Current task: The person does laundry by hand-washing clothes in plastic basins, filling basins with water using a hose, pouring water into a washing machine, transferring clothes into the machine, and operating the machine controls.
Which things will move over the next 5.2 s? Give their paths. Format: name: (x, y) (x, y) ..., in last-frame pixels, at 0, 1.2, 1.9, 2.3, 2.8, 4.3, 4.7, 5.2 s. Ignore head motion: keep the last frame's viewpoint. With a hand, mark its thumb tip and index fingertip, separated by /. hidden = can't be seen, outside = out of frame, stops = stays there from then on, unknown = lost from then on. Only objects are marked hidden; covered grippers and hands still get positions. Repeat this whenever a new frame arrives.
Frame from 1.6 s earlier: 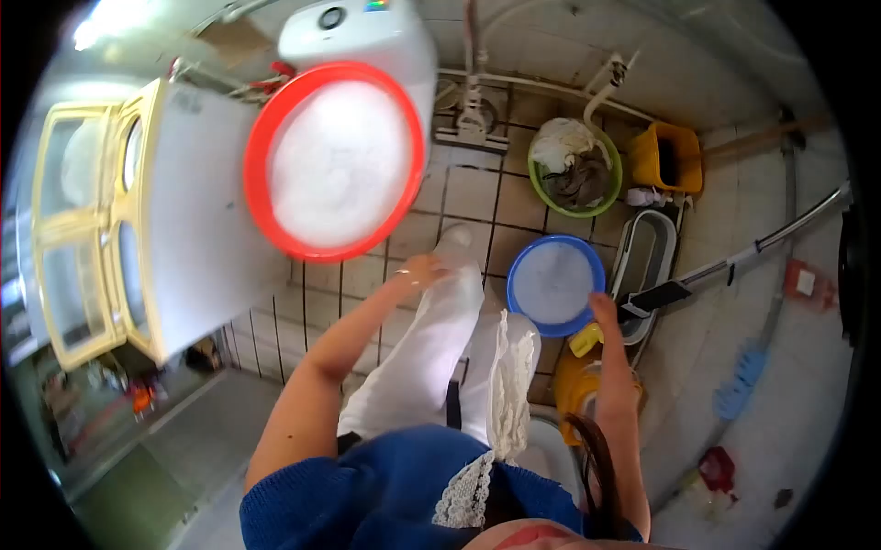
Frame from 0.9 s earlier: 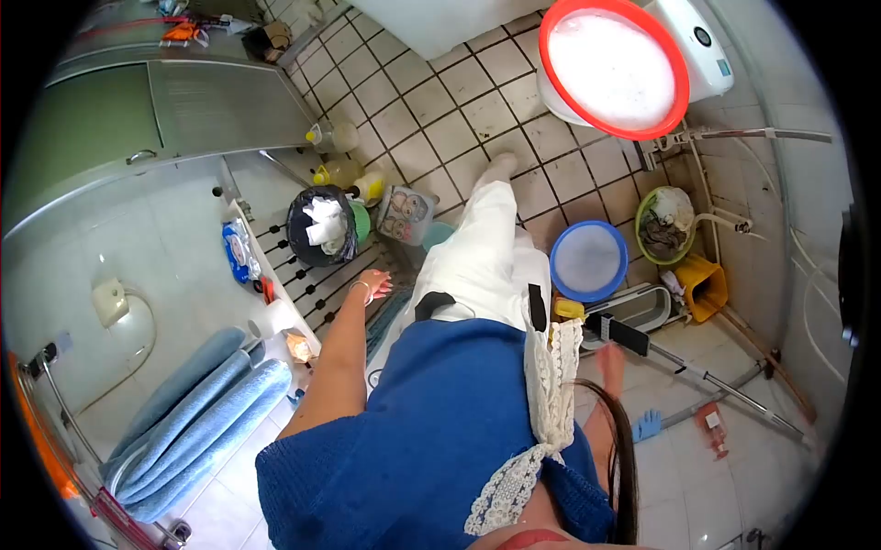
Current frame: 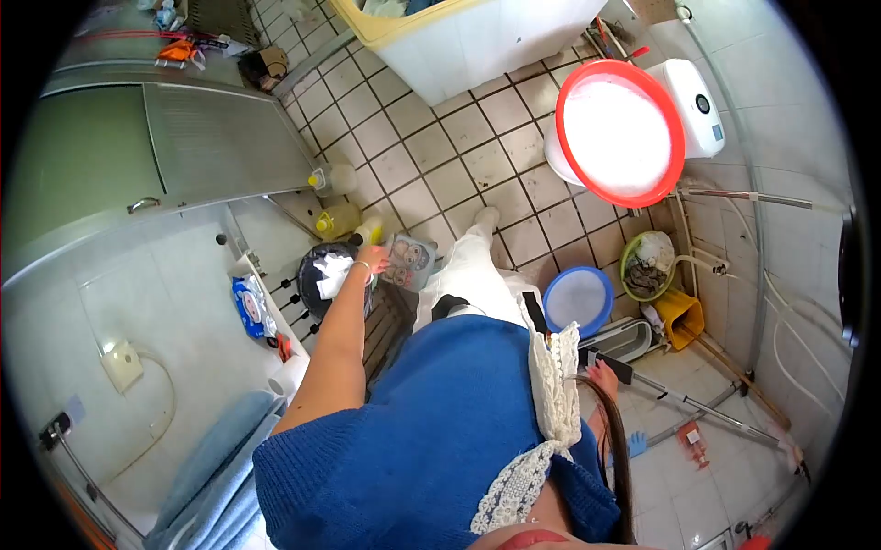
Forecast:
left hand: (385, 249)/(389, 252) (388, 314)/(379, 310) (373, 221)/(367, 220) (416, 174)/(405, 166) (387, 41)/(361, 15) outside unknown
right hand: (602, 361)/(597, 361) (656, 309)/(660, 304) (629, 305)/(632, 300) (651, 294)/(657, 291) (687, 174)/(686, 168) outside outside unknown

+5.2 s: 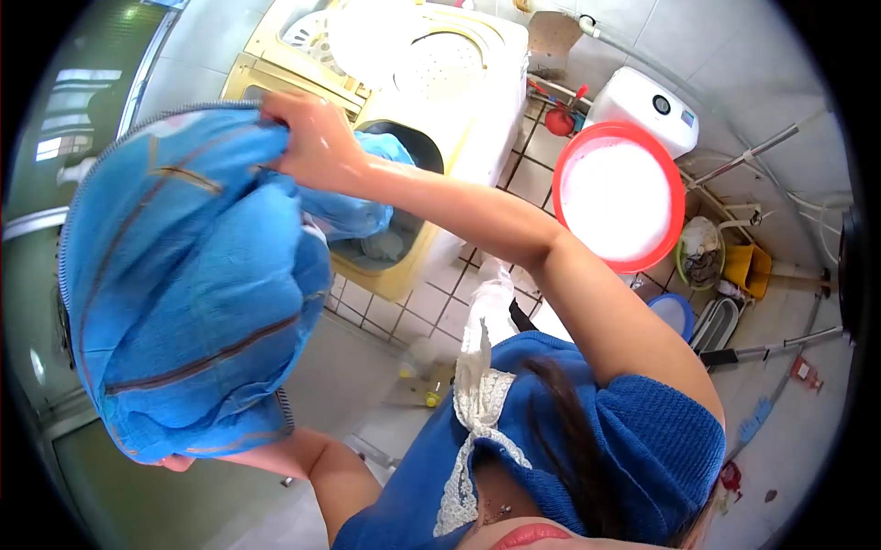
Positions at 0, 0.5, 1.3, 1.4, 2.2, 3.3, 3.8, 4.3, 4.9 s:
blue zippered jacket: (200, 282) (264, 301) (345, 209) (348, 197) (390, 186) (370, 202) stops
yellow washer lid with clear window: (259, 167) (259, 167) (259, 167) (259, 167) (259, 167) (259, 174) (282, 228) (285, 227) (300, 210)
cream washer control knob: hidden hidden hidden hidden hidden hidden (303, 114) (323, 106) (262, 144)
left hand: (194, 412)/(162, 414) (259, 376)/(234, 372) (342, 226)/(322, 201) (351, 206)/(335, 183) (386, 234)/(378, 232) (201, 238)/(193, 243) (288, 287)/(278, 280) (282, 287)/(281, 277) (267, 263)/(254, 261)
right hand: (267, 159)/(271, 125) (256, 214)/(228, 174) (424, 205)/(421, 197) (407, 204)/(405, 189) (560, 284)/(566, 280) (385, 58)/(390, 56) (286, 128)/(303, 120) (315, 115)/(326, 107) (240, 148)/(234, 137)

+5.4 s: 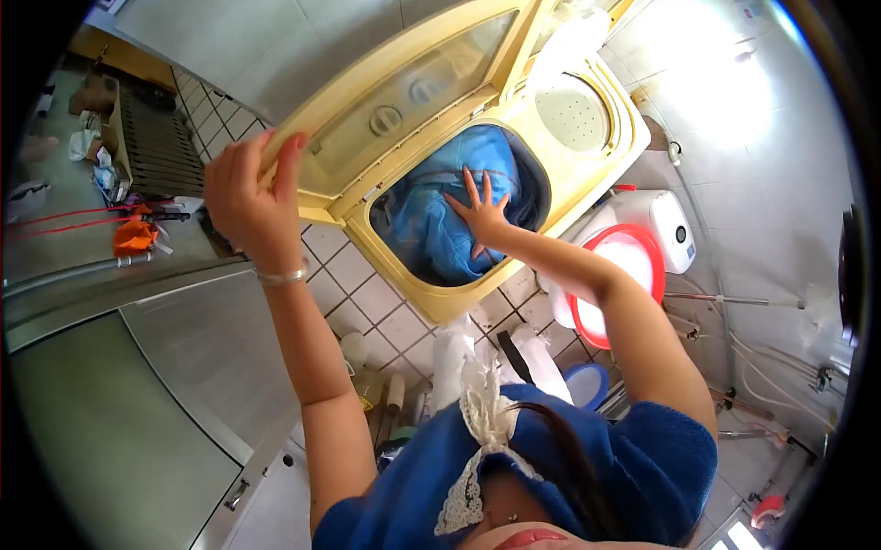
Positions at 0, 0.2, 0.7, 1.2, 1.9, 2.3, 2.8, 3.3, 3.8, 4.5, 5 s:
red plastic basin: (622, 272) (622, 272) (622, 272) (622, 272) (619, 290) (623, 310) (626, 333) (599, 320) (585, 305) (586, 304) (589, 293)
blue zippered jacket: (452, 203) (448, 210) (442, 203) (420, 198) stops
left hand: (302, 132)/(273, 137) (311, 140)/(280, 146) (289, 123)/(265, 117) (608, 272)/(614, 260) (593, 265)/(586, 257) (586, 310)/(573, 310) (567, 383)/(554, 380) (524, 385)/(509, 383) (496, 376)/(486, 368) (487, 373)/(480, 362) (481, 354)/(484, 353)
right hand: (474, 254)/(444, 196) (451, 221)/(440, 189) (482, 196)/(480, 182) (645, 328)/(639, 336) (657, 315)/(650, 309) (675, 308)/(668, 303) (705, 282)/(698, 287) (689, 231)/(687, 237) (675, 199)/(676, 206) (693, 225)/(693, 230) (694, 221)/(695, 224)

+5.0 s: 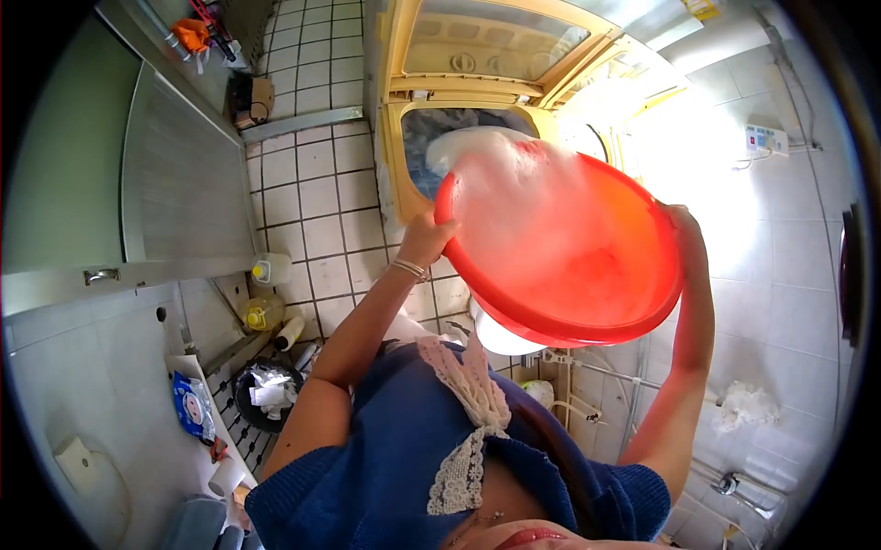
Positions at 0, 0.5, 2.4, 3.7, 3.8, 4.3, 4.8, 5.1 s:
red plastic basin: (557, 242) (563, 223) hidden (548, 313) stops
blue plastic basin: (466, 427) (466, 427) (466, 427) (466, 427) (466, 427) (471, 429) (476, 428) (500, 439)
left hand: (457, 220)/(456, 229) (450, 201)/(455, 206) unknown
right hand: (661, 216)/(660, 225) (653, 166)/(656, 176) unknown

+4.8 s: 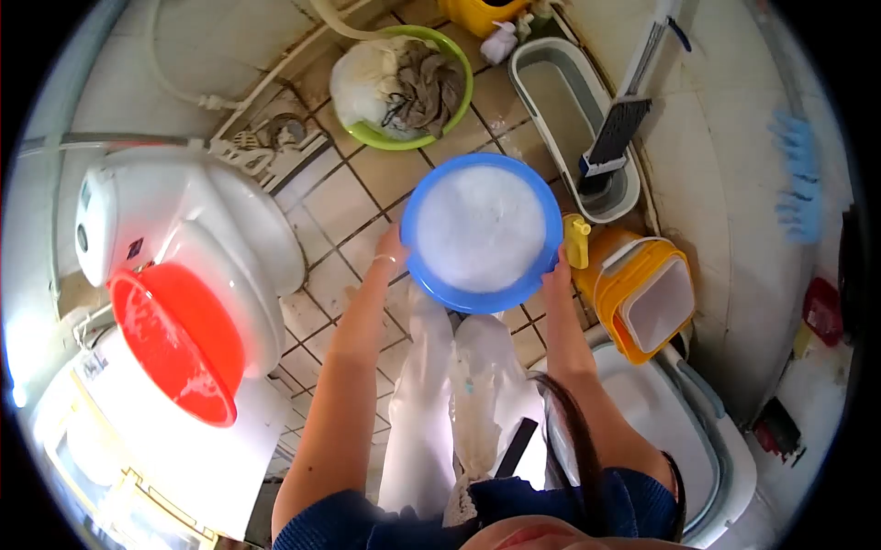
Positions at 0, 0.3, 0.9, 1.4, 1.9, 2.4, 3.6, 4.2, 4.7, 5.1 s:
blue plastic basin: (480, 232) (451, 288) outside outside outside outside outside outside (418, 182) (385, 155)
green plastic basin: (405, 88) (405, 88) (405, 88) (405, 88) (405, 88) (405, 88) (405, 88) (405, 88) (405, 88) (505, 109)
left hand: (412, 246)/(400, 230) (358, 350)/(341, 351) outside outside outside outside outside outside (384, 356)/(370, 339) (375, 268)/(363, 259)
right hand: (563, 244)/(553, 239) (576, 260)/(566, 250) unknown

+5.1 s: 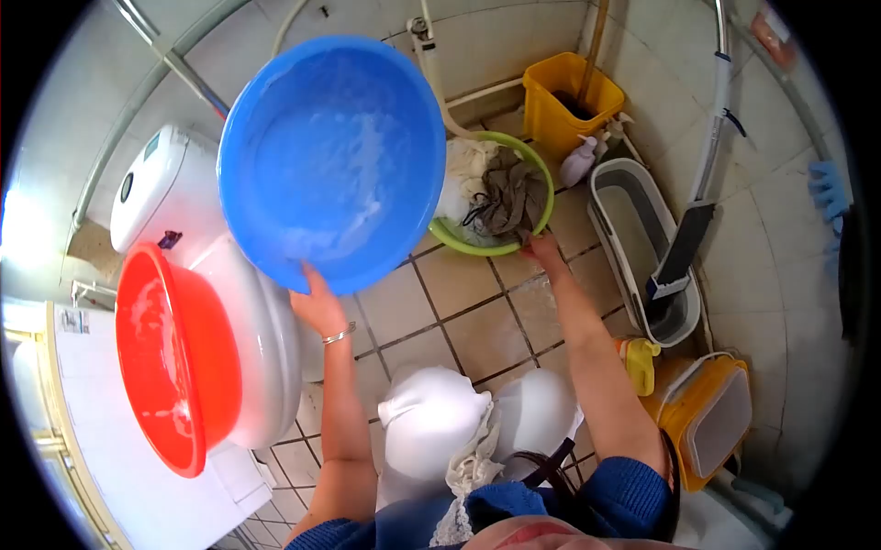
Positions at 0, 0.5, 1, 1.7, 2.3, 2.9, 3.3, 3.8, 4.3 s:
blue plastic basin: (332, 165) (355, 165) (419, 181) (467, 187) (465, 181) (467, 184) stops
green plastic basin: (491, 195) (491, 208) (524, 272) (536, 311) stops
cream corrugated water hose: (445, 110) (445, 110) (445, 110) (445, 110) (473, 159) (487, 122) (469, 150) (478, 148) (478, 148)
bunch of white and brown clothes: (490, 190) (490, 190) (490, 190) (490, 190) (490, 190) (490, 190) (490, 190) (539, 304) (535, 306)
left hand: (305, 261)/(302, 260) (332, 233)/(295, 209) (382, 212)/(364, 203) (426, 214)/(416, 226) (422, 29)/(425, 21) (419, 148)/(424, 155) (450, 205)/(445, 196) (533, 302)/(529, 273) (522, 286)/(521, 279)
right hand: (525, 228)/(529, 227) (530, 253)/(539, 244) (562, 327)/(570, 316) (601, 334)/(604, 336) (526, 192)/(534, 188) (505, 137)/(512, 142) (515, 186)/(524, 171) (546, 312)/(579, 293) (574, 290)/(575, 295)

